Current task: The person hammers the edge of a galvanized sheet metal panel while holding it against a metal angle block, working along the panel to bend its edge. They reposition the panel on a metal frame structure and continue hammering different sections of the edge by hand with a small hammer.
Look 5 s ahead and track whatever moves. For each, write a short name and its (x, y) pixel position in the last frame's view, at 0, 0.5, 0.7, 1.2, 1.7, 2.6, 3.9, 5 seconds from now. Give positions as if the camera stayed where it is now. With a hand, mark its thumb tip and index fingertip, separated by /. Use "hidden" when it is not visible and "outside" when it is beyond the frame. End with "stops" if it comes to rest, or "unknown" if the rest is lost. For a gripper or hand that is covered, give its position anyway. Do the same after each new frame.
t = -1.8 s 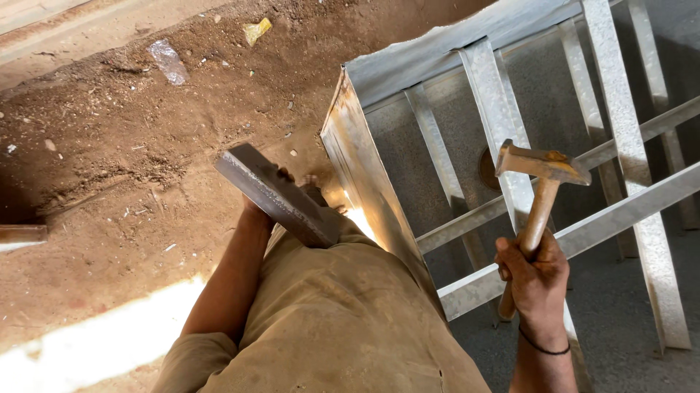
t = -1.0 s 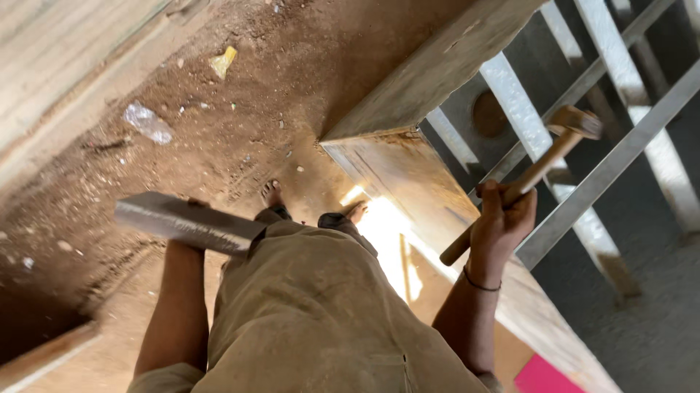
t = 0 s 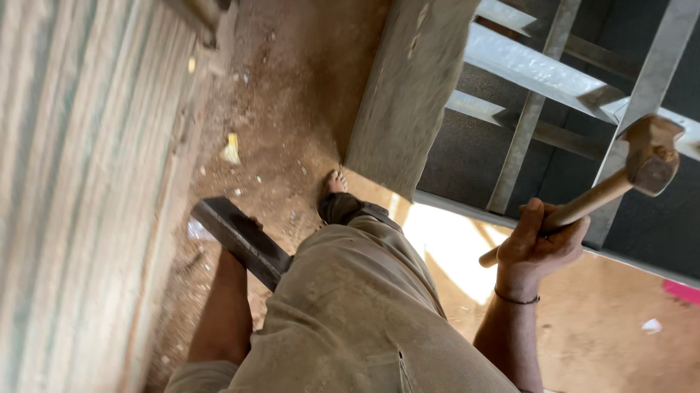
small wooden-handled hammer: (596, 194) (527, 192) (508, 182) (520, 186) (522, 173) (516, 133) (513, 119) (513, 113)
dark steel angle block: (243, 242) (230, 168) (236, 137) (230, 57) (228, 21) (262, 126) (259, 121) (263, 114)
left hand: (239, 196)/(253, 204) (241, 122)/(252, 139) (260, 95)/(268, 116) (279, 30)/(277, 57) (283, 31)/(268, 52) (274, 128)/(253, 135) (277, 133)/(258, 134) (266, 133)/(250, 128)
right hand: (541, 199)/(545, 215) (493, 204)/(505, 231) (479, 203)/(494, 228) (486, 203)/(496, 229) (483, 189)/(492, 210) (473, 155)/(483, 176) (468, 141)/(476, 162) (470, 136)/(478, 158)

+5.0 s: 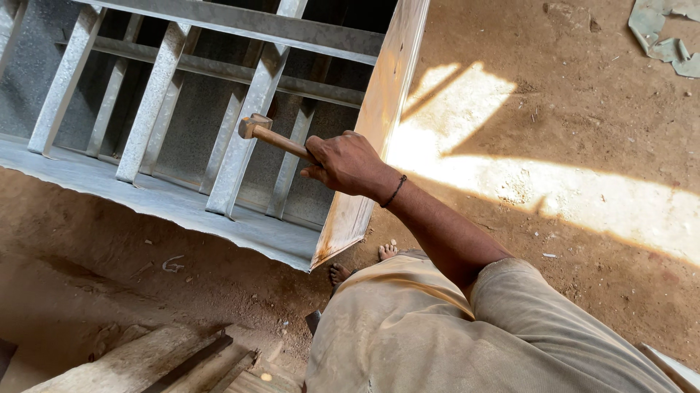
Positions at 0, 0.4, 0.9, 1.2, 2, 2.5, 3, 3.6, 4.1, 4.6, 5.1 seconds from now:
small wooden-handled hammer: (280, 142) (283, 141) (286, 140) (288, 140) (323, 124) (422, 181) (487, 80) (407, 209) (418, 169) (435, 41) (483, 10)
dark steel angle block: (313, 321) (316, 320) (318, 323) (320, 324) (307, 328) (310, 227) (311, 233) (317, 229) (306, 231) (302, 221) (294, 214)
left hand: (327, 320)/(326, 332) (331, 319)/(328, 329) (333, 317)/(329, 327) (334, 318)/(329, 326) (265, 313)/(280, 299) (255, 228)/(274, 213) (257, 239)/(281, 225) (263, 234)/(287, 212) (250, 235)/(280, 208) (245, 227)/(267, 205) (232, 226)/(264, 210)
right hand: (301, 174)/(321, 162) (304, 174)/(324, 161) (308, 174)/(329, 162) (309, 173)/(328, 161) (344, 152)/(362, 136) (430, 214)/(429, 211) (474, 123)/(473, 139) (449, 219)/(449, 212) (468, 163)/(469, 163) (472, 114)/(466, 125) (468, 69)/(463, 63)

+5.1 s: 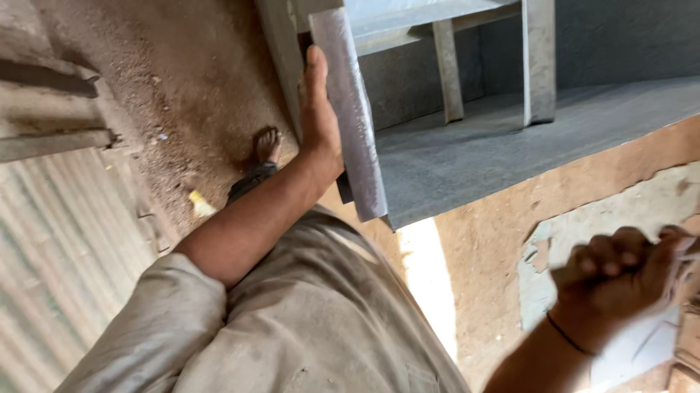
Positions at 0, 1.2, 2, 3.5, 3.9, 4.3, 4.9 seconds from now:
small wooden-handled hammer: (673, 249) (571, 156) (453, 145) (613, 102) (588, 101) (596, 146) (486, 176)
dark steel angle block: (348, 116) (331, 97) (316, 80) (316, 53) (317, 69) (320, 97) (318, 120)
left hand: (307, 61)/(317, 65) (288, 36)/(297, 50) (272, 7)/(304, 17) outside outside/(278, 6) (272, 25)/(293, 46) (272, 66)/(288, 74)
right hand: (609, 246)/(613, 241) (524, 215)/(513, 233) (450, 210)/(450, 210) (499, 123)/(485, 152) (478, 159)/(477, 176) (491, 183)/(489, 201) (453, 236)/(458, 249)

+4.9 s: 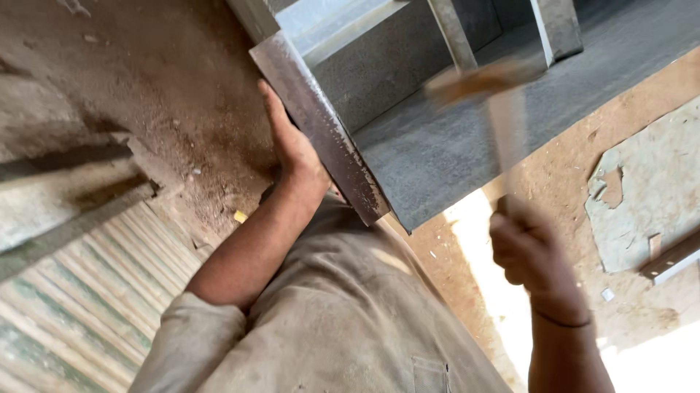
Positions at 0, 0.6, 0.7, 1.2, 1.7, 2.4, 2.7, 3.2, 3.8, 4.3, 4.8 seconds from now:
small wooden-handled hammer: (506, 142) (562, 153) (441, 191) (557, 164) (658, 172) (579, 198) (464, 223) (524, 206) (453, 175) (461, 135) (591, 35)
dark steel angle block: (320, 129) (336, 139) (325, 141) (343, 152) (349, 164) (347, 170) (340, 177) (347, 179) (345, 147) (333, 114) (322, 81)
left hand: (259, 94)/(281, 91) (272, 106)/(295, 96) (269, 104)/(305, 89) (289, 122)/(307, 107) (301, 139)/(305, 130) (300, 142)/(303, 132) (296, 144)/(306, 129) (298, 150)/(307, 140) (292, 115)/(304, 100) (279, 76)/(292, 70) (257, 31)/(271, 35)
right hand: (483, 214)/(493, 226) (502, 213)/(497, 233) (474, 238)/(476, 246) (517, 233)/(527, 239) (545, 232)/(559, 254) (529, 254)/(534, 262) (484, 272)/(493, 278) (494, 271)/(503, 279) (475, 236)/(485, 247) (475, 196)/(479, 204) (503, 132)/(505, 149)

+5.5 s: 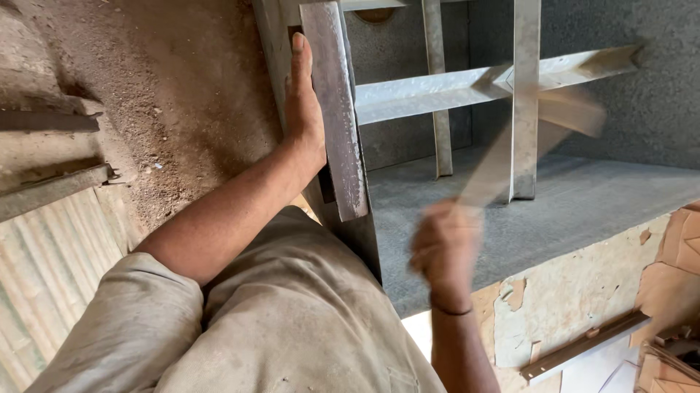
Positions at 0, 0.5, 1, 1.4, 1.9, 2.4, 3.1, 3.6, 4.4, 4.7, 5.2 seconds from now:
small wooden-handled hammer: (509, 158) (402, 155) (401, 148) (410, 172) (442, 193) (535, 191) (440, 212) (522, 213) (405, 174) (380, 171) (347, 175)
dark steel angle block: (334, 111) (330, 102) (317, 86) (328, 98) (330, 121) (342, 143) (338, 153) (341, 158) (327, 150) (296, 143) (213, 153)
left hand: (296, 48)/(299, 49) (287, 30)/(293, 36) (285, 11)/(301, 15) (290, 33)/(295, 41) (292, 62)/(299, 67) (304, 87)/(311, 89) (298, 99)/(321, 100) (302, 104)/(322, 105) (303, 108)/(326, 108) (292, 99)/(312, 105) (220, 102)/(235, 110)
right hand: (460, 224)/(448, 233) (434, 207)/(431, 216) (418, 190)/(415, 198) (442, 210)/(443, 221) (423, 243)/(432, 251) (451, 234)/(457, 242) (424, 261)/(432, 269) (454, 260)/(460, 267) (389, 237)/(395, 236) (351, 231)/(389, 200) (345, 216)/(353, 213)

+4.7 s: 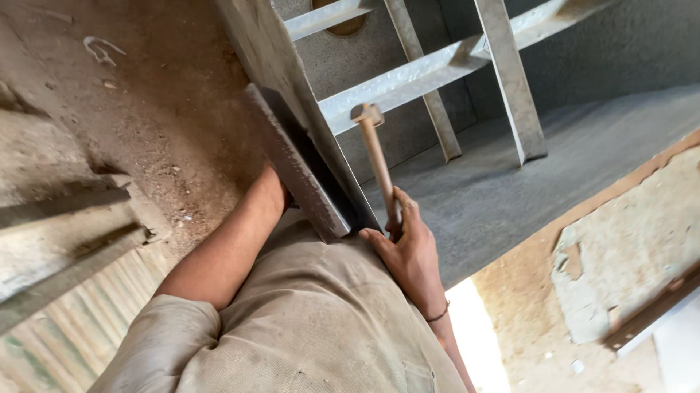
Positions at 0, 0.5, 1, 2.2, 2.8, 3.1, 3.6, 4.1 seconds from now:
small wooden-handled hammer: (378, 166) (350, 179) (362, 166) hidden hidden (381, 203) (352, 217) (339, 217)
dark steel angle block: (300, 164) (229, 192) (236, 231) (169, 178) (151, 176) (142, 178) (166, 164) (193, 153)
left hand: (285, 124)/(306, 125) (224, 145)/(239, 149) (232, 217)/(247, 218) (157, 171)/(166, 179) (143, 168)/(155, 176) (138, 170)/(151, 179) (165, 158)/(176, 168) (208, 152)/(216, 155)
right hand: (366, 230)/(395, 192) (358, 218)/(365, 214) (366, 191)/(371, 198) (401, 228)/(415, 234) (396, 233)/(415, 244) (378, 237)/(398, 250) (347, 249)/(368, 260) (339, 270)/(355, 256)

